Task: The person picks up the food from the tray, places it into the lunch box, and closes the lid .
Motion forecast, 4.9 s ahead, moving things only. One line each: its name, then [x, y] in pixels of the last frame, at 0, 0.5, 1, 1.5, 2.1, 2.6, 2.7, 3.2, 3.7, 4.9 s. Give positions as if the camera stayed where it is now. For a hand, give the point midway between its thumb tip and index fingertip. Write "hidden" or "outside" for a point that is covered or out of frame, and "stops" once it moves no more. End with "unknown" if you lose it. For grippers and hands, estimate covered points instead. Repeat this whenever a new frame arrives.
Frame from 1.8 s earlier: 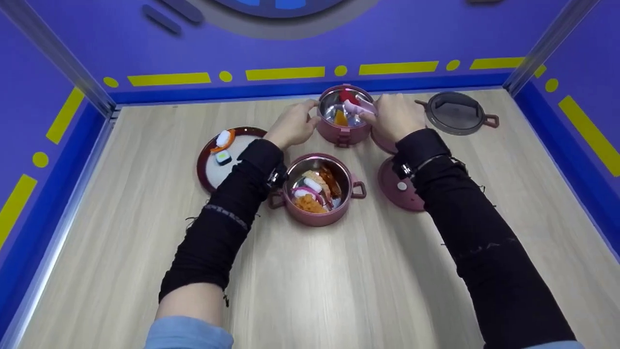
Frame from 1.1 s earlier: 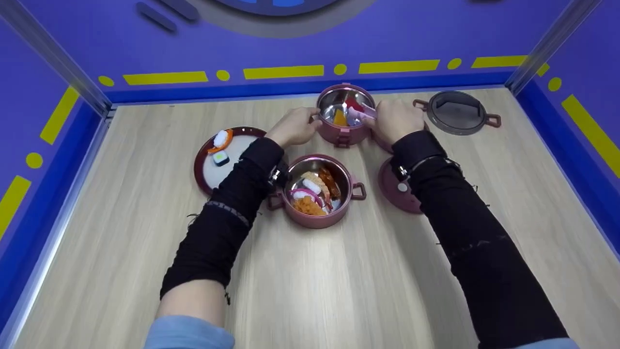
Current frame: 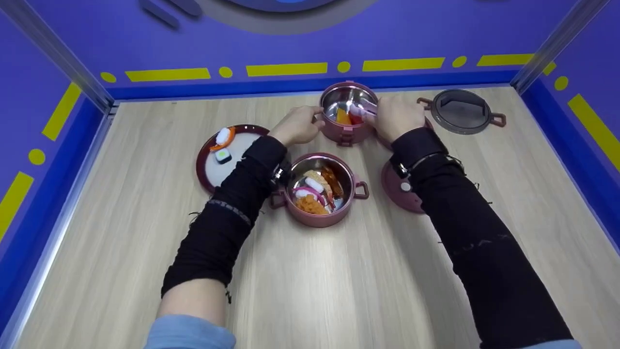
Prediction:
pink kitchen tongs: [364, 112] [365, 110] [347, 109] [321, 113] [279, 131] [245, 152] [240, 153] [232, 157] stops
left hand: [327, 120] [319, 116] [296, 111] [259, 114] [211, 136] [197, 157] [198, 160] [204, 168] stops
right hand: [376, 121] [375, 121] [358, 123] [333, 125] [289, 139] [259, 161] [256, 164] [245, 168] [241, 166] [247, 164]

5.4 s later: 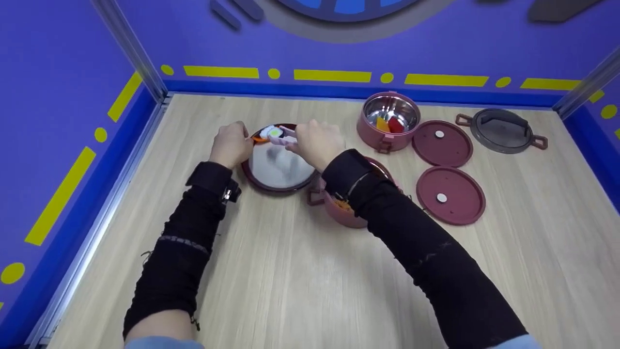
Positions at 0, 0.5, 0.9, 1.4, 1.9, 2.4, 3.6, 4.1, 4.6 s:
pink kitchen tongs: [287, 139] [318, 122] [349, 111] [392, 112] [406, 120] [403, 124] [379, 117] [344, 120] [305, 132]
toy sushi roll with green center: [276, 133] [304, 115] [334, 103] [375, 103] [393, 112] [391, 117] [383, 123] stops
left hand: [253, 143] [288, 121] [321, 114] [356, 117] [365, 121] [369, 127] [340, 112] [289, 116] [246, 140]
right hand: [299, 150] [329, 134] [359, 125] [401, 125] [415, 132] [412, 133] [391, 130] [354, 132] [318, 142]

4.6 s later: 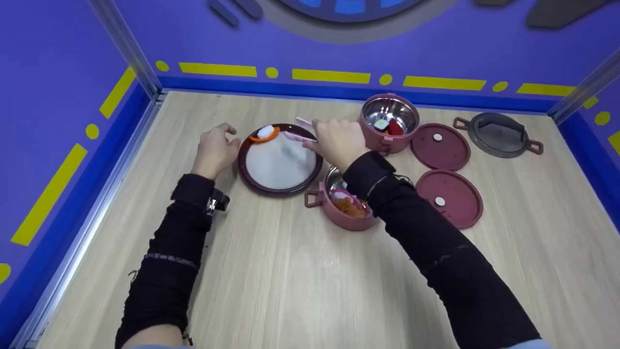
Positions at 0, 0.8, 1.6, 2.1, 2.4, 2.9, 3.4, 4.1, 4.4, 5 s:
pink kitchen tongs: [303, 133] [277, 140] [284, 143] [285, 141] [282, 146] [282, 143] [288, 140] [316, 126] [337, 120] [382, 115]
orange and white toy nigiri sushi: [265, 134] [265, 134] [270, 136] [272, 138] [272, 140] [272, 137] [276, 134] [302, 119] [323, 112] [371, 103]
left hand: [242, 140] [245, 159] [246, 160] [246, 159] [246, 159] [246, 160] [246, 159] [273, 133] [301, 126] [345, 124]
right hand: [316, 143] [288, 141] [296, 151] [297, 149] [294, 150] [294, 148] [301, 148] [325, 134] [346, 130] [393, 125]

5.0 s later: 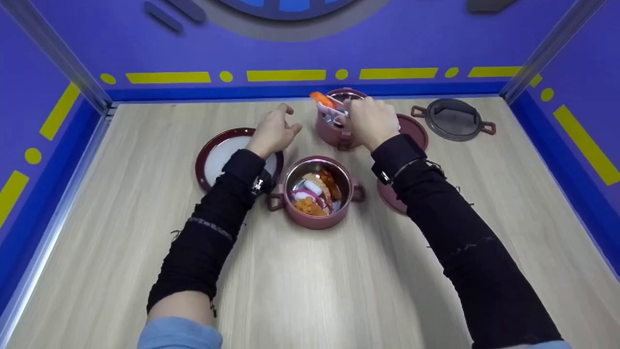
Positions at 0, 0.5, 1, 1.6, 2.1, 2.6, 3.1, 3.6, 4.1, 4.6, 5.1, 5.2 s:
pink kitchen tongs: [336, 111] [365, 112] [364, 112] [364, 110] [371, 107] [381, 107] [389, 117] [428, 130] [460, 157] stops
orange and white toy nigiri sushi: [323, 100] [349, 101] [353, 106] [355, 108] stops
left hand: [301, 123] [310, 122] [308, 124] [305, 124] [299, 127] [287, 134] [276, 148] [267, 161] [261, 166] stops
right hand: [347, 120] [370, 123] [374, 125] [374, 124] [380, 121] [390, 121] [397, 128] [434, 143] [466, 168] [467, 173] stops

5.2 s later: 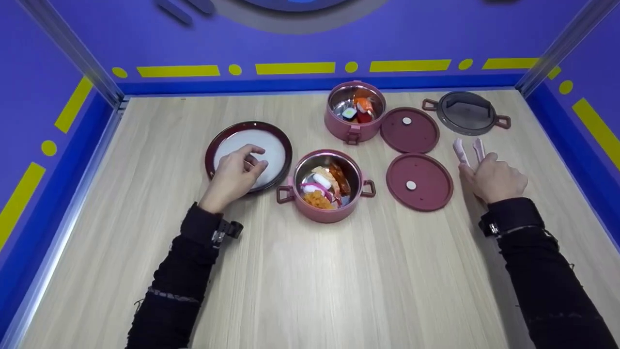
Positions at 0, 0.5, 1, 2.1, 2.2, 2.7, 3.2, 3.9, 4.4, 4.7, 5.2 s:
large maroon lid with white valve: [419, 182] [419, 182] [419, 182] [422, 181] [423, 180] [429, 173] [405, 162] [339, 164] [327, 169] [326, 175] [326, 179]
left hand: [270, 162] [272, 163] [278, 162] [284, 167] [284, 168] [288, 168] [312, 172] [318, 176] [312, 176] [314, 181] [312, 187]
right hand: [477, 172] [480, 169] [453, 172] [453, 184] [454, 181] [465, 172] [444, 158] [377, 155] [357, 162] [348, 180] [352, 192]

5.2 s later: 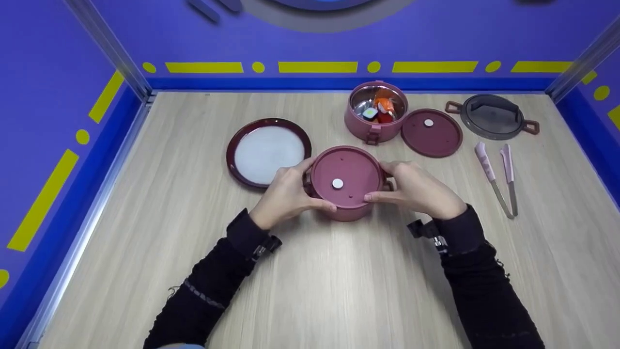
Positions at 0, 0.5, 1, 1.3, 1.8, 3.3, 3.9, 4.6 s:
left hand: [331, 185] [333, 170] [342, 174] stops
right hand: [371, 191] [371, 163] [360, 168] [358, 168] [356, 169] [376, 164] [449, 160] [454, 154]

